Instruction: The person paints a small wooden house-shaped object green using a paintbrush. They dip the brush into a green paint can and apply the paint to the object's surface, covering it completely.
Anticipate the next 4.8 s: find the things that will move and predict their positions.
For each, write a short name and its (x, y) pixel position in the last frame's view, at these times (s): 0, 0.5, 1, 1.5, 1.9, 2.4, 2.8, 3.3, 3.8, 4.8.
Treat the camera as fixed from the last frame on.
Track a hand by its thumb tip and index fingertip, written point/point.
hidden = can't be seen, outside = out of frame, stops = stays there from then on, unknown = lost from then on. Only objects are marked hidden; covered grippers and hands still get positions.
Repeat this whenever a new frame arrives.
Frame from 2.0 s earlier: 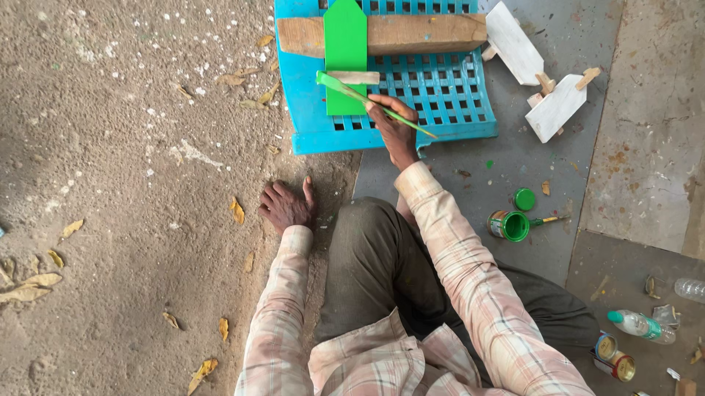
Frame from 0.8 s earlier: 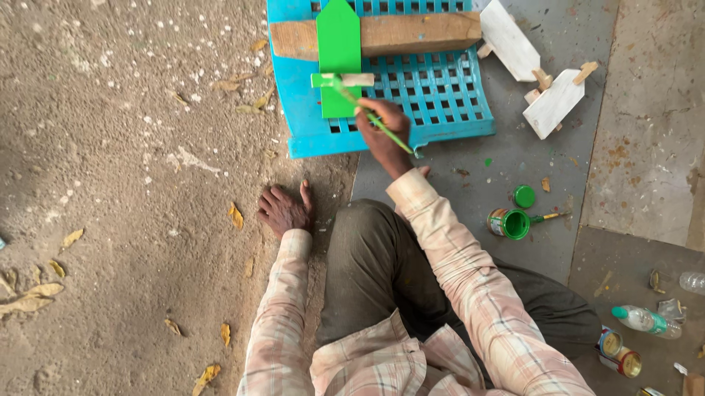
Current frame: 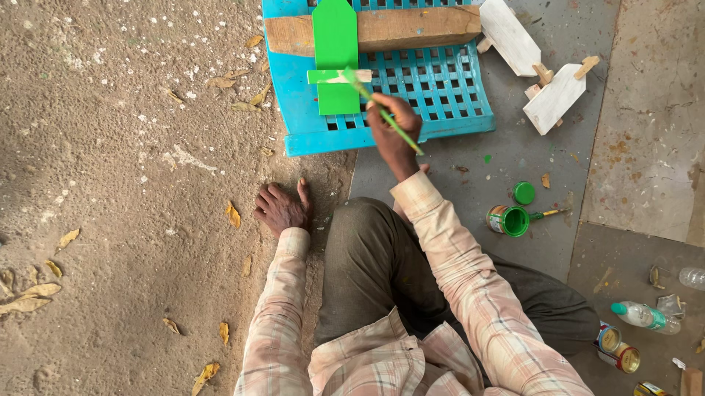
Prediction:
green paintbrush: (383, 112) (358, 115) (374, 115) (365, 95) (378, 110) (442, 151) (523, 244) (515, 250) (504, 240) (500, 211)
left hand: (302, 177)/(274, 185) (301, 179)/(273, 186) (301, 179)/(273, 186) (301, 180)/(274, 187) (299, 178)/(272, 186) (288, 174)/(262, 185) (272, 166)/(244, 175) (257, 154)/(224, 169) (256, 154)/(221, 168) (277, 168)/(247, 175)
right hand: (370, 103)/(372, 96) (342, 113)/(340, 104) (359, 104)/(362, 97) (356, 92)/(354, 84) (366, 101)/(368, 95) (441, 152)/(440, 144) (518, 235)/(520, 230) (508, 238)/(511, 236) (497, 231)/(498, 228) (500, 212)/(502, 204)

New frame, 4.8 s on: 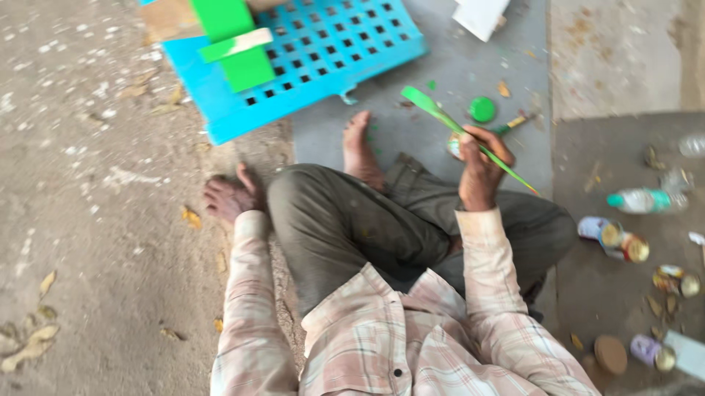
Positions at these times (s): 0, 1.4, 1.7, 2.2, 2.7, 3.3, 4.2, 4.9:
green paintbrush: (467, 137) (357, 59) (353, 61) (362, 62) (345, 68) (337, 53) (327, 67) (304, 82)
left hand: (243, 161)/(218, 177) (261, 173)/(240, 189) stops
right hand: (467, 138)/(468, 129) (346, 55)/(345, 48) (345, 56)/(345, 51) (352, 59)/(350, 53) (330, 65)/(330, 57) (325, 50)/(324, 44) (319, 66)/(319, 59) (294, 84)/(294, 75)

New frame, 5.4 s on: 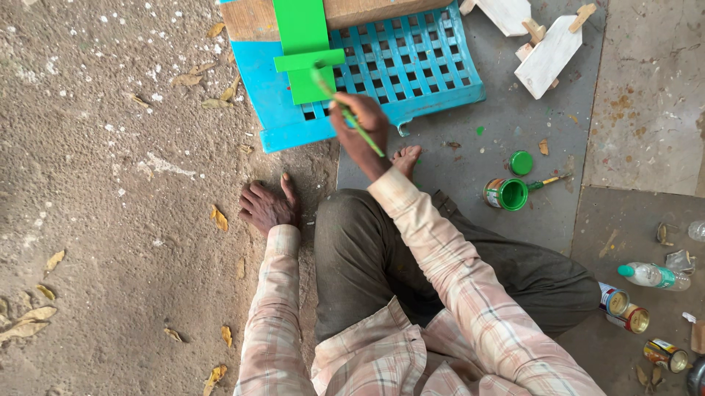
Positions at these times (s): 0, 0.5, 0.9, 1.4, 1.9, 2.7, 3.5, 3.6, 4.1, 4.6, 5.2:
green paintbrush: (348, 114) (376, 89) (332, 104) (386, 81) (458, 136) (503, 208) (494, 212) (496, 218) (508, 212) (484, 230) (480, 238)
left hand: (285, 174)/(259, 183) (287, 174)/(261, 184) (287, 174)/(262, 184) (283, 173)/(257, 184) (275, 166)/(247, 179) (257, 197)/(224, 190) (220, 222)/(221, 226) (195, 221)/(204, 223) (379, 111)/(375, 100) (452, 72)/(427, 67) (452, 65)/(443, 70)
right hand: (331, 103)/(335, 95) (367, 83)/(368, 77) (317, 91)/(322, 85) (374, 74)/(374, 68) (456, 136)/(456, 127) (509, 213)/(508, 204) (500, 218)/(498, 209) (501, 223)/(498, 213) (516, 221)/(512, 210) (493, 240)/(487, 228) (490, 250)/(484, 239)

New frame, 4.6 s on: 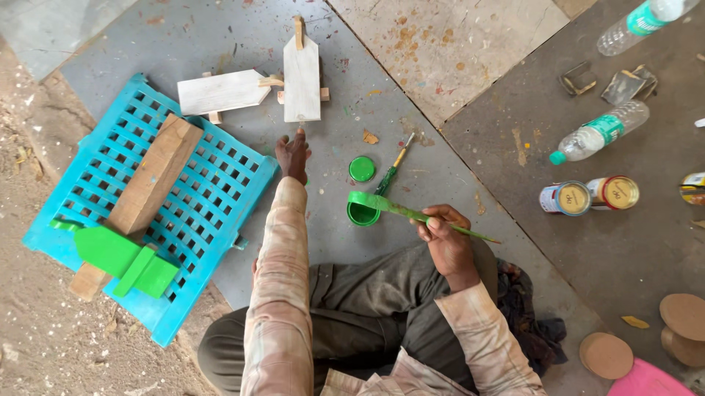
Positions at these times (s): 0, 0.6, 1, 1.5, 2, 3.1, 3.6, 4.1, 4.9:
green paintbrush: (423, 218) (425, 228) (427, 203) (428, 183) (406, 199) (366, 237) (428, 186) (430, 193) (420, 191)
white house-shaped wooden piece: (302, 79) (304, 78) (301, 100) (334, 217) (351, 282) outside (282, 336) (268, 293) (275, 286)
left hand: (301, 121)/(290, 129) (298, 116)/(299, 122) (292, 148)/(289, 142) (336, 246)/(328, 237) (382, 280)/(369, 265) (268, 301)/(294, 273) (208, 347)/(228, 320) (207, 349)/(223, 319) (211, 344)/(232, 311)
right hand: (436, 221)/(427, 213) (441, 232)/(432, 224) (442, 208)/(436, 195) (428, 197)/(425, 174) (386, 221)/(401, 196) (375, 277)/(366, 239) (441, 189)/(425, 178) (416, 189)/(414, 181) (405, 188)/(406, 183)

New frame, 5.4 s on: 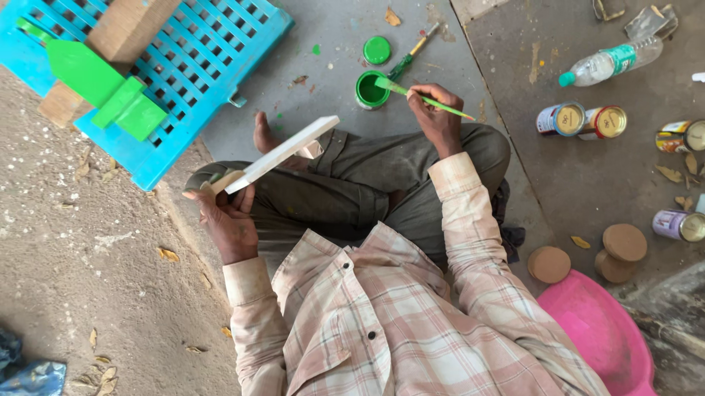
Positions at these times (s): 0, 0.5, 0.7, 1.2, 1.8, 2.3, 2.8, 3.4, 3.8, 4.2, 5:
green paintbrush: (424, 99) (430, 94) (432, 93) (437, 93) (441, 94) (436, 98) (438, 100) (435, 101) (436, 99) (442, 92) (442, 87)
white house-shaped wooden piece: (282, 153) (284, 164) (276, 168) (285, 176) (272, 150) (262, 137) (257, 128) (264, 130) (241, 138) (273, 168) (287, 175)
left hand: (186, 196)/(210, 176) (194, 206)/(230, 191) (193, 217)/(227, 202) (208, 218)/(238, 210) (204, 214)/(232, 203) (207, 213)/(227, 200) (252, 211)/(254, 189) (288, 214)/(285, 192) (284, 212)/(279, 193) (246, 232)/(244, 211) (274, 225)/(272, 207)
right hand: (412, 93)/(413, 88) (416, 89)/(417, 84) (420, 88)/(420, 83) (425, 87)/(425, 83) (428, 86)/(428, 84) (424, 94)/(425, 88) (424, 96)/(426, 88) (420, 96)/(423, 89) (422, 93)/(423, 88) (430, 88)/(432, 83) (429, 82)/(430, 76)

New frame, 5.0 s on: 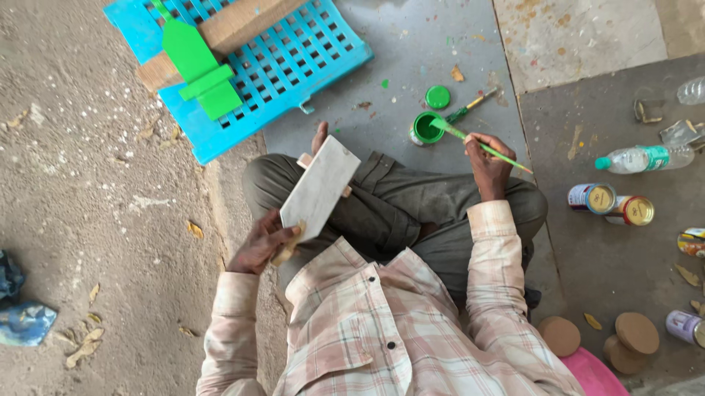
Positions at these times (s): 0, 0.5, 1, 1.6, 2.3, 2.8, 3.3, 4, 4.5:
green paintbrush: (481, 145) (480, 145) (482, 144) (485, 143) (472, 153) (467, 147) (475, 151) (509, 166) (450, 176)
white house-shaped wooden piece: (319, 188) (342, 202) (352, 204) (356, 200) (328, 87) (336, 100) (335, 103) (355, 112) (390, 128)
left hand: (296, 231)/(297, 214) (318, 247)/(320, 215) (333, 238)/(337, 204) (329, 221)/(344, 196) (299, 129)/(332, 106) (312, 139)/(335, 103) (308, 133)/(334, 108) (313, 126)/(352, 123) (335, 135)/(350, 131)
right hand: (470, 139)/(472, 133) (469, 136)/(471, 132) (470, 137)/(472, 133) (473, 135)/(474, 130) (461, 146)/(464, 140) (453, 142)/(456, 139) (462, 144)/(461, 141) (509, 164)/(508, 159) (458, 180)/(456, 170)

